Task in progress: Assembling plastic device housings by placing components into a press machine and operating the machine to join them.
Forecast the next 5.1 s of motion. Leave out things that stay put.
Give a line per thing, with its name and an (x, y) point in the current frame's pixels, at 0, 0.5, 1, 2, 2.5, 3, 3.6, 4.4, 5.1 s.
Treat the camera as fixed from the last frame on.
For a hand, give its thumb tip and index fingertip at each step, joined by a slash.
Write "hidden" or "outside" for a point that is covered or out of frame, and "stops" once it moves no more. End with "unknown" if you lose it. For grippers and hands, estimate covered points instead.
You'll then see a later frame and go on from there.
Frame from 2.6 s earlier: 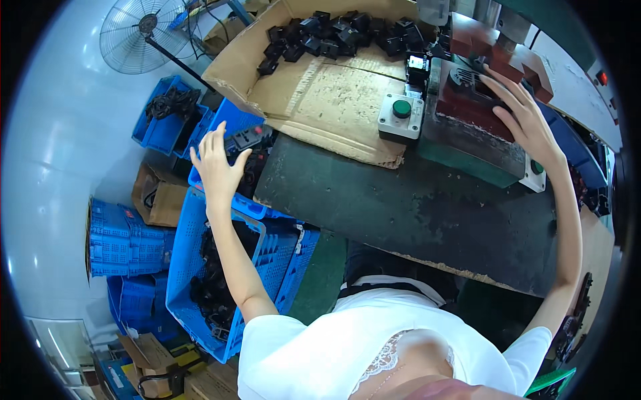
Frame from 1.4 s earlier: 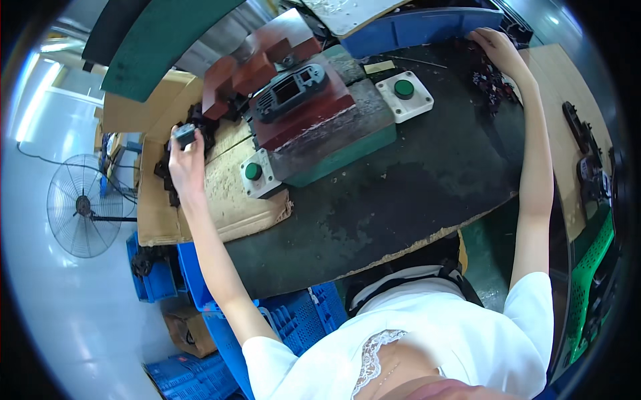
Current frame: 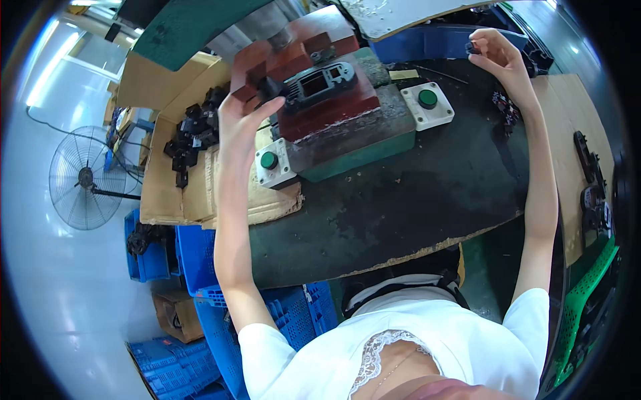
black oval plastic housing: (317, 85) (317, 85) (317, 85) (317, 85) (317, 85) (317, 85) (317, 85) (314, 85) (286, 114)
black oval plastic housing: (587, 160) (587, 160) (587, 160) (587, 160) (587, 160) (587, 160) (587, 160) (588, 165) (575, 129)
black square socket module: (269, 90) (304, 79) (311, 80) (323, 79) (323, 79) (323, 79) (323, 79) (311, 84) (289, 110)
small red rocker switch: (473, 47) (474, 49) (456, 46) (339, 65) (344, 69) (344, 69) (344, 69) (332, 74) (312, 93)
left hand: (282, 101)/(265, 74) (315, 91)/(295, 73) (316, 93)/(311, 69) (274, 150)/(270, 137) (277, 166)/(272, 163) (276, 164)/(273, 163) (276, 161)/(272, 154) (306, 108)/(291, 78) (296, 137)/(268, 105)
right hand: (474, 59)/(470, 42) (470, 56)/(466, 46) (461, 55)/(456, 36) (345, 72)/(338, 64) (438, 98)/(435, 88) (436, 103)/(434, 92) (597, 139)/(606, 132) (587, 166)/(587, 154) (581, 116)/(582, 113)

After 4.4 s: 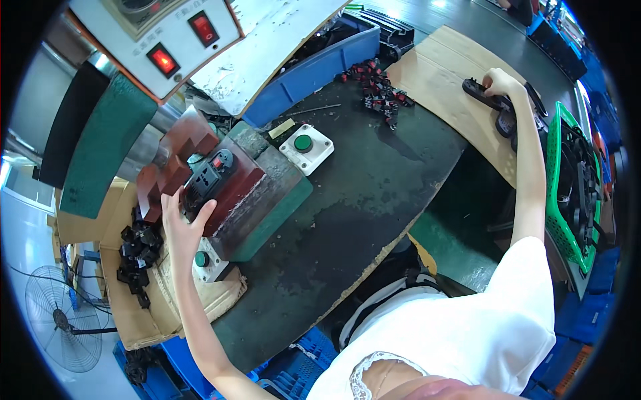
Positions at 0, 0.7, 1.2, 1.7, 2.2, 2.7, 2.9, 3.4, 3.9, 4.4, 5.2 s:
black oval plastic housing: (207, 180) (189, 221) (171, 271) (148, 329) hidden hidden hidden hidden hidden hidden hidden
black oval plastic housing: (486, 95) (459, 74) (458, 68) (461, 69) (321, 104) (202, 189) (207, 183) stops
black square socket module: (206, 179) (195, 212) (180, 258) (152, 319) hidden hidden hidden hidden hidden hidden hidden
small red rocker switch: (218, 163) (205, 191) (189, 239) (152, 307) hidden hidden hidden hidden hidden hidden hidden
black square socket module: hidden hidden hidden hidden hidden hidden hidden (162, 214) (175, 218) (189, 222) (172, 244)
left hand: (211, 202)/(189, 180) (210, 232)/(177, 214) (199, 277)/(160, 259) (169, 328)/(136, 323) (165, 364)/(143, 365) (158, 231)/(151, 219) (177, 207)/(163, 199) (164, 215)/(157, 207) (152, 234)/(152, 223) (198, 235)/(185, 209) (180, 245)/(167, 231)
right hand: (489, 95)/(484, 85) (462, 58)/(462, 55) (466, 63)/(462, 62) (474, 69)/(468, 61) (353, 106)/(341, 94) (214, 192)/(195, 197) (220, 186)/(201, 190) (319, 89)/(302, 85) (373, 72)/(366, 70) (377, 92)/(368, 89) (340, 90)/(327, 81)

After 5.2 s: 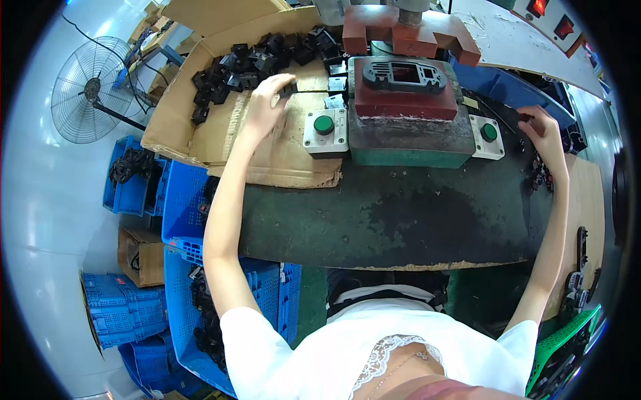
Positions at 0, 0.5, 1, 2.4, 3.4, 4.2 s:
black square socket module: (287, 89) (284, 103) (365, 56) (407, 71) stops
small red rocker switch: (525, 118) (498, 97) (463, 74) (431, 69) stops
left hand: (293, 97)/(295, 76) (286, 113)/(282, 87) (359, 66)/(356, 42) (327, 133)/(328, 124) (335, 136)/(330, 132) (334, 139)/(328, 138)
right hand: (524, 127)/(522, 112) (500, 109)/(499, 77) (457, 82)/(454, 66) (435, 75)/(434, 67) (493, 141)/(494, 127) (590, 209)/(597, 198)

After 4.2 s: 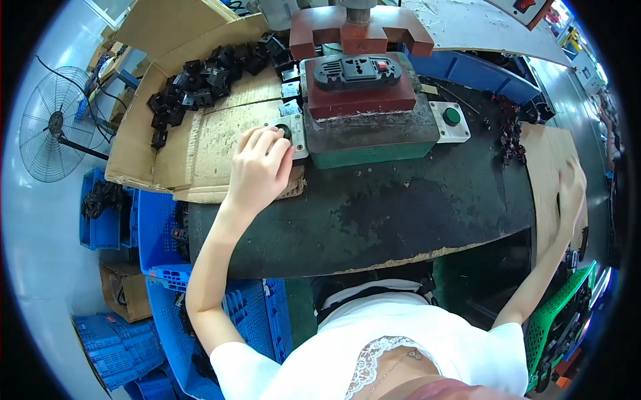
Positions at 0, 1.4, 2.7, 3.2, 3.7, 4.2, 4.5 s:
black oval plastic housing: hidden (532, 117) (355, 72) stops
black square socket module: hidden hidden hidden hidden (208, 95) (258, 63) (327, 56)
small red rocker switch: hidden hidden hidden hidden (484, 122) (453, 86) (394, 53)
left hand: (291, 148)/(285, 148) (354, 96)/(342, 57) (189, 126)/(177, 112) (198, 88)/(184, 107) (212, 89)/(203, 99) (263, 76)/(259, 51) (336, 61)/(333, 44)
right hand: (565, 172)/(572, 161) (534, 139)/(540, 138) (453, 95)/(440, 62) (510, 108)/(505, 89) (489, 129)/(484, 116) (456, 94)/(446, 77) (397, 57)/(393, 41)

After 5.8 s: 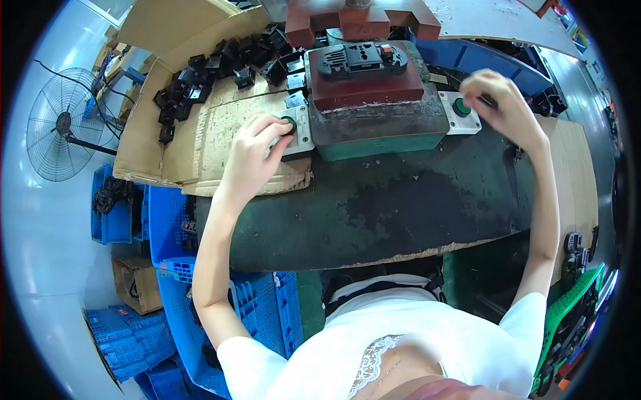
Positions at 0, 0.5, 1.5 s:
left hand: (288, 136)/(286, 130) (296, 137)/(293, 128) (359, 82)/(346, 47)
right hand: (472, 100)/(471, 92) (471, 116)/(469, 106) (566, 217)/(570, 214)

